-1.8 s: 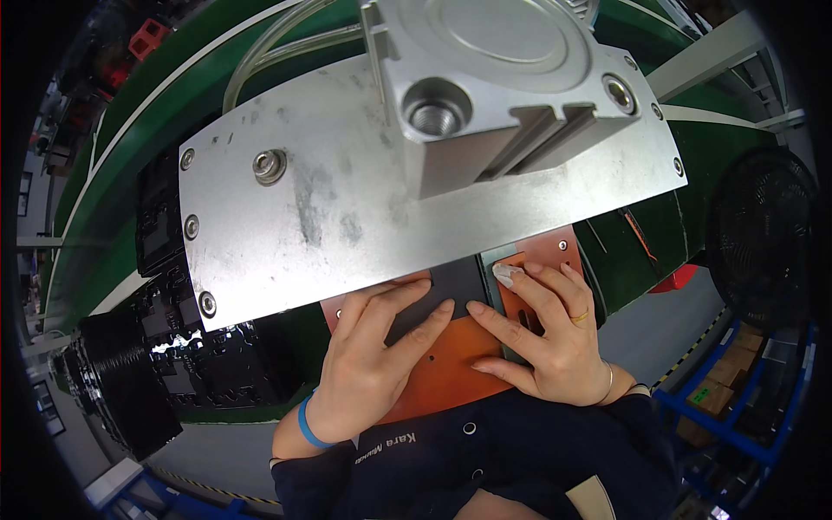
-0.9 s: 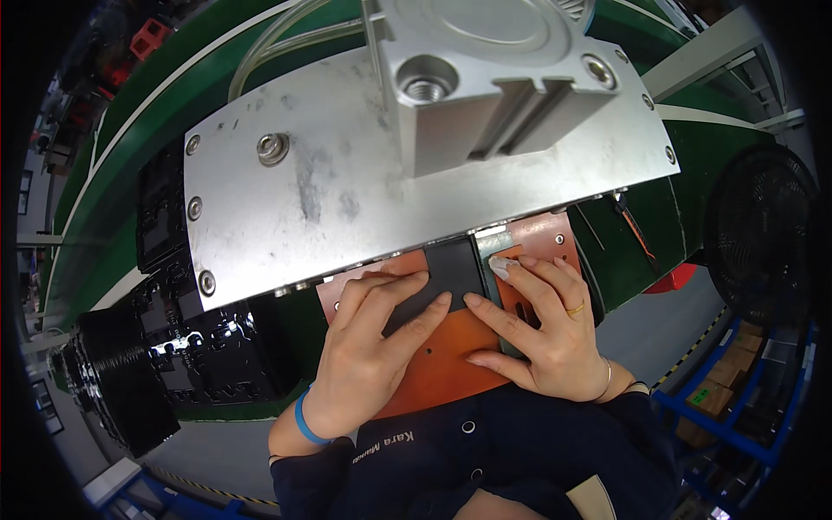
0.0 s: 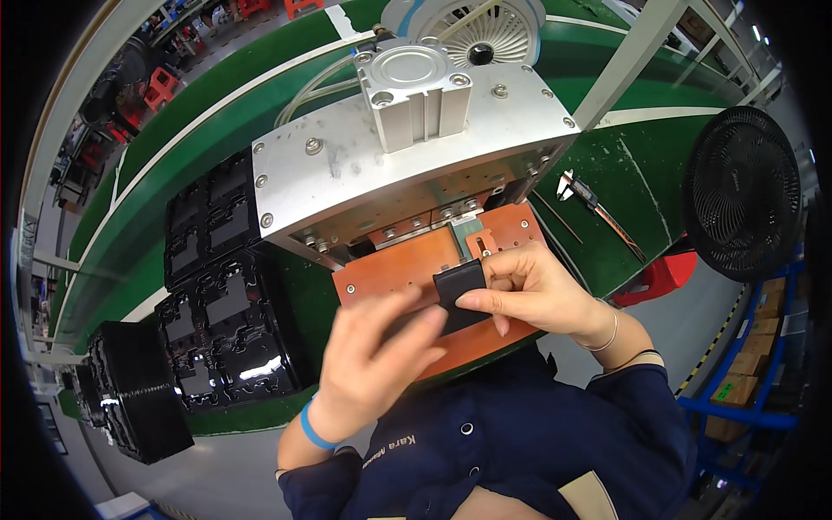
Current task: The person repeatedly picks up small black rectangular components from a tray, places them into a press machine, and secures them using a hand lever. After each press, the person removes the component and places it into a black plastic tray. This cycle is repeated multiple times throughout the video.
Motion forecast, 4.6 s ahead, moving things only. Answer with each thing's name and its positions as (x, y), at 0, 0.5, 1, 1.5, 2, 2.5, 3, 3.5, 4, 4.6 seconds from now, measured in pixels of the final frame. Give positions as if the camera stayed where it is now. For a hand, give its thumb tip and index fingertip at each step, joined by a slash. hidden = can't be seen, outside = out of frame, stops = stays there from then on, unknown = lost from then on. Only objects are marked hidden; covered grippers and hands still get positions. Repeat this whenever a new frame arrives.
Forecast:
black L-shaped battery cell: (459, 294) (389, 342) (382, 303) (399, 321) (400, 326) (397, 324) (394, 324) (394, 318) (258, 344) (264, 357)
digital caliper: (588, 198) (588, 198) (595, 201) (516, 254) (503, 258) (507, 264) (499, 274) (502, 277) (605, 189) (597, 191)
left hand: (420, 347)/(431, 308) (401, 355)/(393, 332) (395, 307)/(385, 274) (417, 313)/(415, 294) (415, 315)/(415, 296) (413, 317)/(410, 296) (410, 315)/(408, 294) (400, 315)/(397, 294) (251, 363)/(237, 347) (189, 377)/(169, 379)
right hand: (462, 303)/(471, 312) (540, 243)/(535, 217) (612, 223)/(618, 213) (529, 276)/(535, 225) (517, 281)/(523, 229) (519, 288)/(525, 236) (513, 299)/(519, 244) (521, 292)/(526, 241) (608, 208)/(617, 192) (604, 207)/(611, 190)

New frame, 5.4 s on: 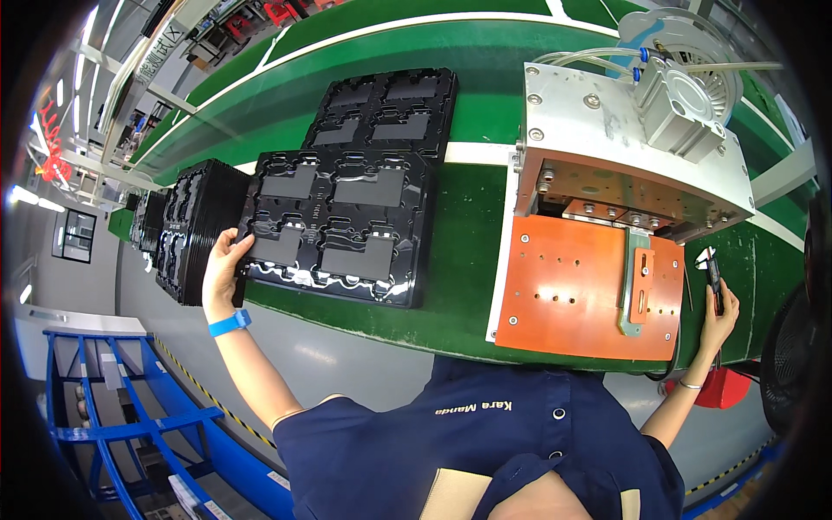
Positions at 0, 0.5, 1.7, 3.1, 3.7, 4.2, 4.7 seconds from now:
black L-shaped battery cell: (365, 259) (395, 132) (410, 127) stops
black L-shaped battery cell: hidden (309, 193) (301, 191) (569, 316) (572, 290) (575, 272) (573, 276)
black plastic tray: (328, 218) (358, 111) (396, 106) stops
left hand: (248, 237)/(242, 231) (282, 130)/(279, 122) (308, 181)/(280, 195) (531, 339)/(563, 316) (540, 313)/(575, 291) (546, 290)/(582, 268) (546, 297)/(583, 270)
right hand: (711, 291)/(722, 279) (710, 289)/(721, 280) (713, 292)/(724, 283) (605, 302)/(608, 283) (616, 327)/(626, 298) (599, 341)/(613, 293) (589, 350)/(601, 300)

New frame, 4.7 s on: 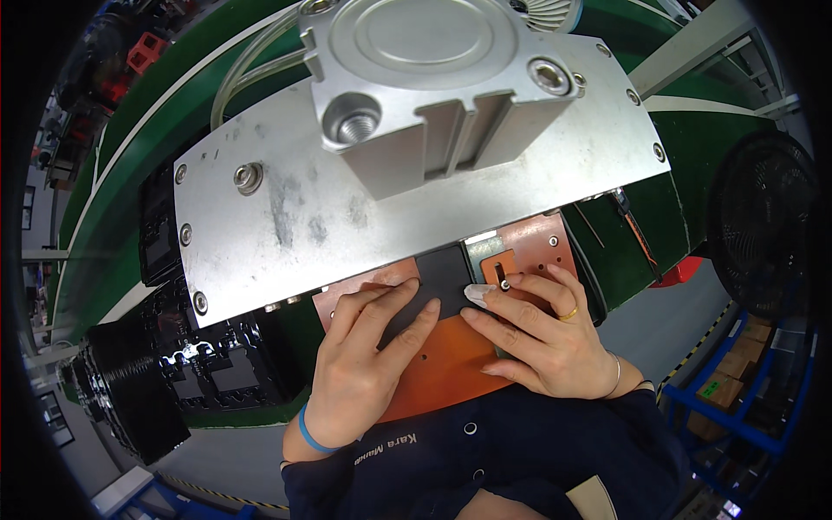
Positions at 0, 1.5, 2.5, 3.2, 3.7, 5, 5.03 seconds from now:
black L-shaped battery cell: (439, 283) (437, 296) (375, 325) (402, 348) (399, 351) (392, 352) (392, 352)
digital caliper: (623, 205) (623, 205) (618, 199) (587, 276) (526, 302) (520, 319) (520, 319)
left hand: (405, 345)/(432, 301) (394, 345)/(425, 311) (377, 338)/(351, 290) (416, 336)/(418, 314) (411, 337)/(411, 316) (404, 337)/(403, 314) (404, 337)/(403, 314)
right hand: (486, 370)/(473, 317) (520, 326)/(519, 266) (632, 228)/(640, 202) (587, 291)/(615, 240) (537, 313)/(557, 263) (531, 327)/(553, 277) (530, 328)/(552, 278)

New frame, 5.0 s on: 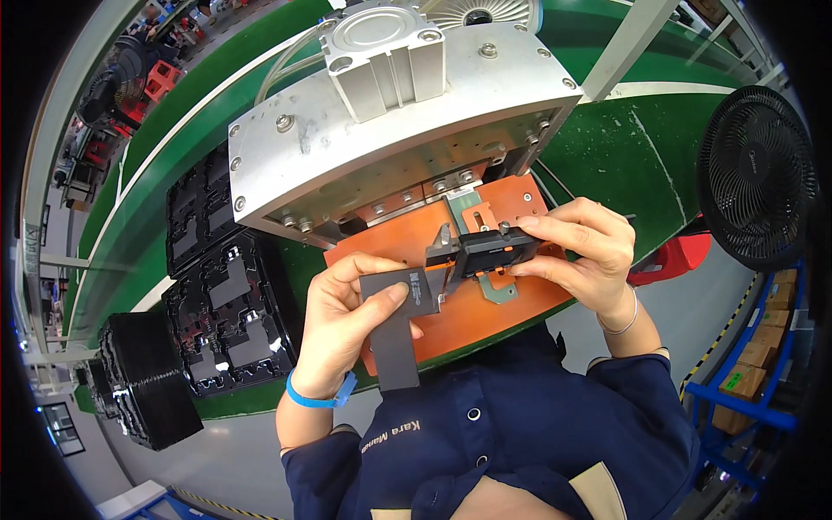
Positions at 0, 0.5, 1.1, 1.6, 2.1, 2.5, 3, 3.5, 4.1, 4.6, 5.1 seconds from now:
black L-shaped battery cell: (390, 304) (365, 329) (191, 307) (192, 304) (187, 315) stops
black L-shaped battery cell: (230, 286) (230, 286) (230, 286) (230, 286) (222, 276) (393, 322) (431, 300) (430, 298) (431, 262) (430, 238) (430, 241)
digital caliper: (493, 251) (552, 240) (609, 161) (604, 160) (603, 164) (594, 167) stops
left hand: (399, 287)/(399, 269) (362, 317)/(360, 293) (198, 303)/(189, 295) (198, 311)/(184, 291) (238, 281)/(220, 286) (403, 337)/(361, 329) (419, 341)/(424, 312) (407, 348)/(432, 315) (406, 316)/(429, 281) (403, 296)/(426, 257) (404, 302)/(427, 261)
right hand: (513, 275)/(519, 218) (561, 264)/(572, 207) (613, 175)/(623, 161) (609, 178)/(617, 162) (621, 177)/(626, 165) (558, 226)/(555, 213) (456, 286)/(442, 266) (469, 279)/(450, 263) (489, 288)/(482, 256) (481, 313)/(468, 265) (471, 324)/(462, 270)

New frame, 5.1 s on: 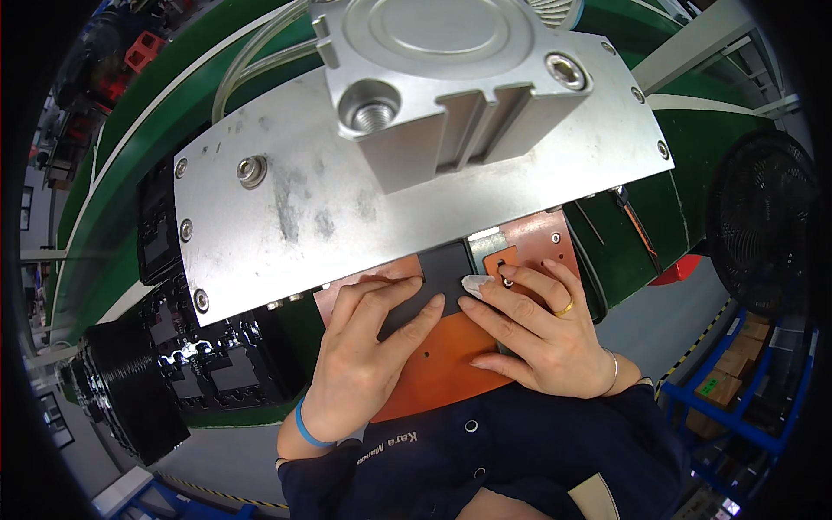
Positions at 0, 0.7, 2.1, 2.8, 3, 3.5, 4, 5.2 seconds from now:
black L-shaped battery cell: (442, 279) (442, 281) (441, 419) (385, 336) (396, 342) (404, 352) (400, 355) (401, 360)
digital caliper: (623, 199) (623, 199) (623, 199) (623, 187) (650, 198) (538, 289) (533, 293) (531, 316)
left hand: (407, 338)/(437, 299) (407, 337)/(437, 299) (420, 415)/(446, 354) (396, 326)/(379, 315) (410, 330)/(394, 323) (418, 338)/(399, 330) stops
right hand: (477, 361)/(473, 307) (476, 362)/(472, 308) (477, 407)/(464, 409) (635, 218)/(641, 201) (650, 246)/(669, 199) (545, 304)/(566, 256) (538, 306)/(562, 259) (532, 322)/(556, 275)

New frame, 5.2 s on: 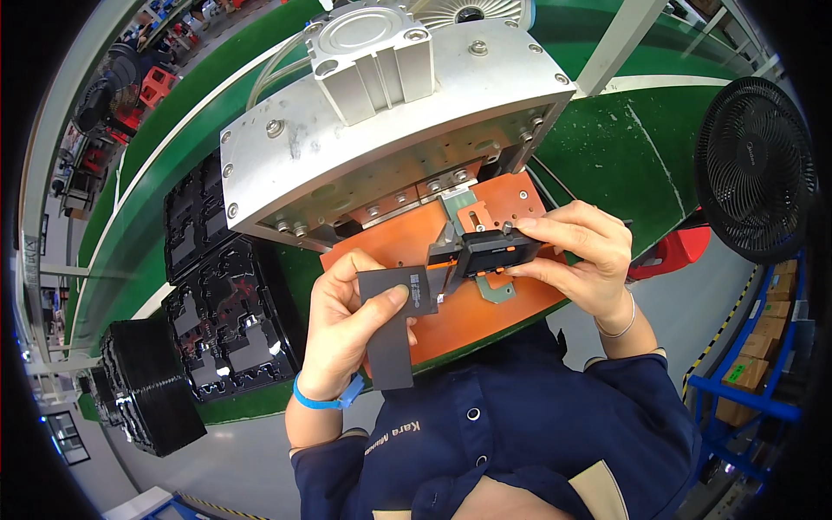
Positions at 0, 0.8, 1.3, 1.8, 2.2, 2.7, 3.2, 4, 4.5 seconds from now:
black L-shaped battery cell: (387, 303) (223, 294) (229, 288) stops
black L-shaped battery cell: (251, 350) (251, 350) (251, 350) (252, 352) (430, 299) (434, 303) stops
digital caliper: (494, 251) (623, 158) (604, 164) (591, 167) stops
left hand: (399, 289)/(383, 285) (212, 286)/(205, 272) (239, 330)/(232, 333) (260, 336)/(245, 360) (434, 309)/(402, 292) (409, 352)/(422, 316) (406, 356)/(427, 318) stops
right hand: (510, 275)/(516, 218) (629, 182)/(636, 162) (611, 180)/(620, 164) (616, 178)/(622, 159) (475, 281)/(466, 266) (458, 274)/(439, 250) (464, 268)/(444, 251) (460, 283)/(435, 267) (469, 271)/(446, 243)

